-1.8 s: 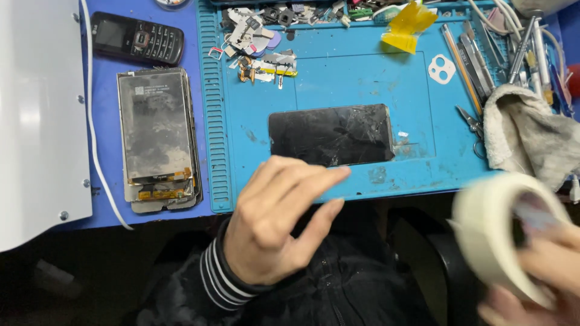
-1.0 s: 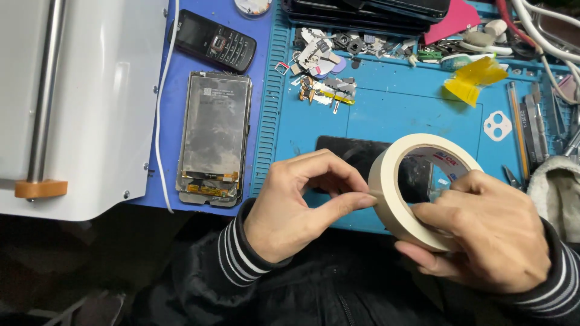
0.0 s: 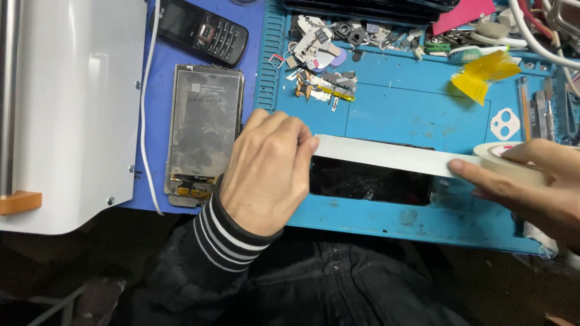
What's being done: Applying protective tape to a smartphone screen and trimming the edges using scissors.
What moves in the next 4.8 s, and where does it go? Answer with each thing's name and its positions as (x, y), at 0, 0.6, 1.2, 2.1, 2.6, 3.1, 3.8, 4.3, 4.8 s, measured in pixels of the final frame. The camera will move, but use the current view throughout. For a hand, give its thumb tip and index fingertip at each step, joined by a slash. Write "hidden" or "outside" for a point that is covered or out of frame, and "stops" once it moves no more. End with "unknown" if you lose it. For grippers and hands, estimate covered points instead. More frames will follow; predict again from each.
roll of masking tape: (509, 165) (499, 163) (501, 163) (500, 160) (500, 156) (499, 152) (518, 148) (571, 149) outside
left hand: (310, 142)/(305, 152) (306, 156)/(304, 160) (308, 151)/(306, 157) (309, 150)/(307, 154) (309, 148)/(306, 154) (310, 143)/(308, 147) (351, 181)/(349, 132) (467, 256)/(442, 149) (398, 221)/(353, 133)
right hand: (495, 182)/(476, 162) (471, 187)/(432, 160) (473, 183)/(424, 152) (469, 179)/(421, 156) (461, 176)/(421, 152) (457, 172)/(422, 148) (461, 169)/(439, 144) (463, 165)/(458, 143) (450, 152)/(476, 123)

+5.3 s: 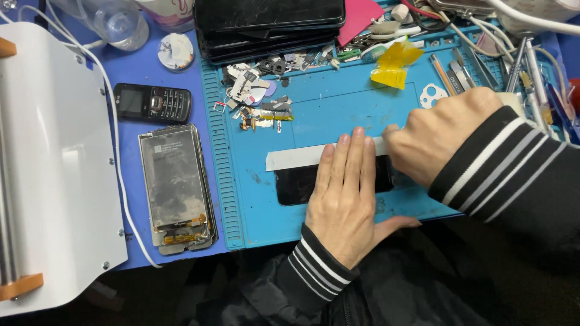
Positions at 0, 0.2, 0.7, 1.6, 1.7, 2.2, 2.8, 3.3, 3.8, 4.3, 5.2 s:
roll of masking tape: (509, 104) (532, 105) (529, 106) (480, 113) (474, 115) (481, 183) (408, 213) (386, 235) (433, 167) (453, 153) (434, 147)
left hand: (419, 221)/(366, 138) (424, 225)/(371, 139) (400, 169)/(373, 129) (377, 131)/(378, 139) (375, 130)/(378, 138) (381, 126)/(390, 79) (353, 244)/(352, 237) (322, 246)/(314, 249) (278, 225)/(269, 234) (273, 215)/(263, 225) (272, 212)/(262, 221)
right hand: (398, 133)/(429, 140) (411, 130)/(436, 134) (413, 140)/(423, 125) (408, 137)/(405, 129) (404, 145)/(398, 128) (437, 203)/(417, 179) (382, 238)/(359, 213) (381, 256)/(348, 196) (432, 195)/(382, 188) (443, 183)/(398, 180) (414, 176)/(378, 165)

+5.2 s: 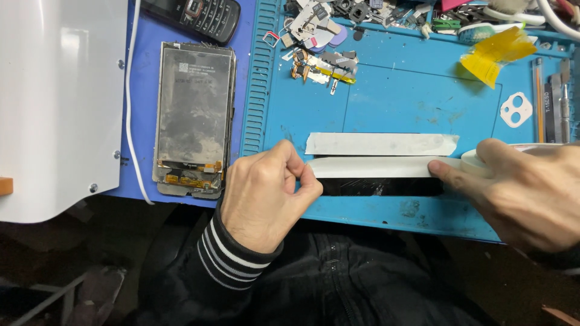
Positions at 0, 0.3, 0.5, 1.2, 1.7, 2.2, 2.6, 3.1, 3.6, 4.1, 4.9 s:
roll of masking tape: (512, 156) (512, 156) (513, 155) (513, 155) (512, 152) (515, 151) (535, 155) outside outside outside outside
left hand: (303, 173)/(291, 181) (304, 172)/(292, 181) (305, 173)/(293, 181) (304, 169)/(294, 178) (301, 163)/(295, 167) (316, 186)/(315, 188) (369, 231)/(338, 153) (443, 247)/(445, 158) (453, 248)/(451, 158) (455, 238)/(472, 153) (460, 151)/(463, 156)
right hand: (470, 179)/(430, 153) (468, 178)/(431, 153) (469, 180)/(431, 155) (465, 174)/(430, 153) (463, 172)/(428, 151) (458, 170)/(440, 152) (462, 171)/(450, 153) (466, 173)/(461, 149) (498, 153)/(523, 166) (499, 157)/(517, 151) (508, 161)/(521, 178)

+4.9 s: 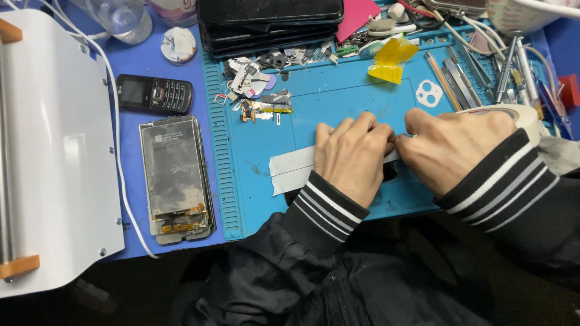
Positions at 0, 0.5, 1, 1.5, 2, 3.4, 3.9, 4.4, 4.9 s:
roll of masking tape: (497, 120) (484, 177) (414, 203) (386, 217) (426, 183) (424, 157) stops
left hand: (378, 142)/(382, 145) (373, 140)/(383, 130) (374, 220)/(367, 219) (333, 238)/(331, 243) (273, 237)/(266, 251) (276, 224)/(268, 237) (276, 224)/(268, 236) (273, 222)/(264, 232) (272, 221)/(264, 228)
right hand: (415, 138)/(431, 147) (426, 204)/(410, 181) (404, 226)/(386, 197) (367, 231)/(340, 203) (434, 210)/(379, 206) (405, 186)/(371, 177) (401, 187)/(370, 178) (399, 183)/(366, 177) (395, 182)/(368, 175)

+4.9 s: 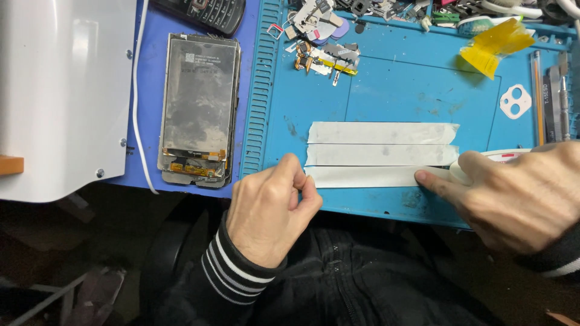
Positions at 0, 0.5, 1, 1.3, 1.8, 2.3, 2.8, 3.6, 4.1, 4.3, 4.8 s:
roll of masking tape: (498, 160) (498, 160) (497, 157) (499, 157) (509, 155) (475, 184) outside outside outside outside outside
left hand: (304, 185)/(295, 192) (303, 182)/(297, 183) (297, 173)/(296, 178) (275, 167)/(275, 169) (371, 239)/(346, 160) (421, 249)/(420, 152) (411, 248)/(433, 153) (408, 212)/(453, 155) (409, 231)/(460, 164) (427, 255)/(455, 159) (459, 152)/(460, 151)
right hand: (452, 180)/(419, 162) (448, 180)/(418, 161) (448, 183)/(416, 161) (451, 178)/(423, 158) (459, 180)/(426, 154) (446, 190)/(448, 151) (471, 163)/(494, 155) (477, 162)/(505, 168) (484, 157)/(509, 167) (490, 162)/(513, 169) (497, 155)/(508, 153)

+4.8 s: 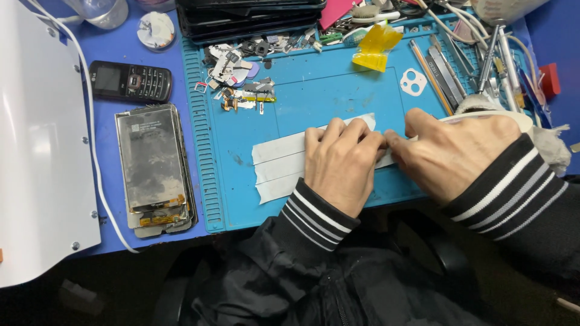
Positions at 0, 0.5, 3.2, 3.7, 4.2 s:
roll of masking tape: (485, 121) (461, 129) hidden hidden hidden
cracked smartphone screen: (317, 158) (317, 158) (327, 154) (323, 157) (282, 152)
left hand: (376, 147)/(376, 146) (368, 150)/(376, 151) (352, 171)/(326, 97) (339, 164)/(339, 140) (273, 172)/(254, 151)
right hand: (404, 139)/(414, 136) (403, 169)/(396, 156) unknown

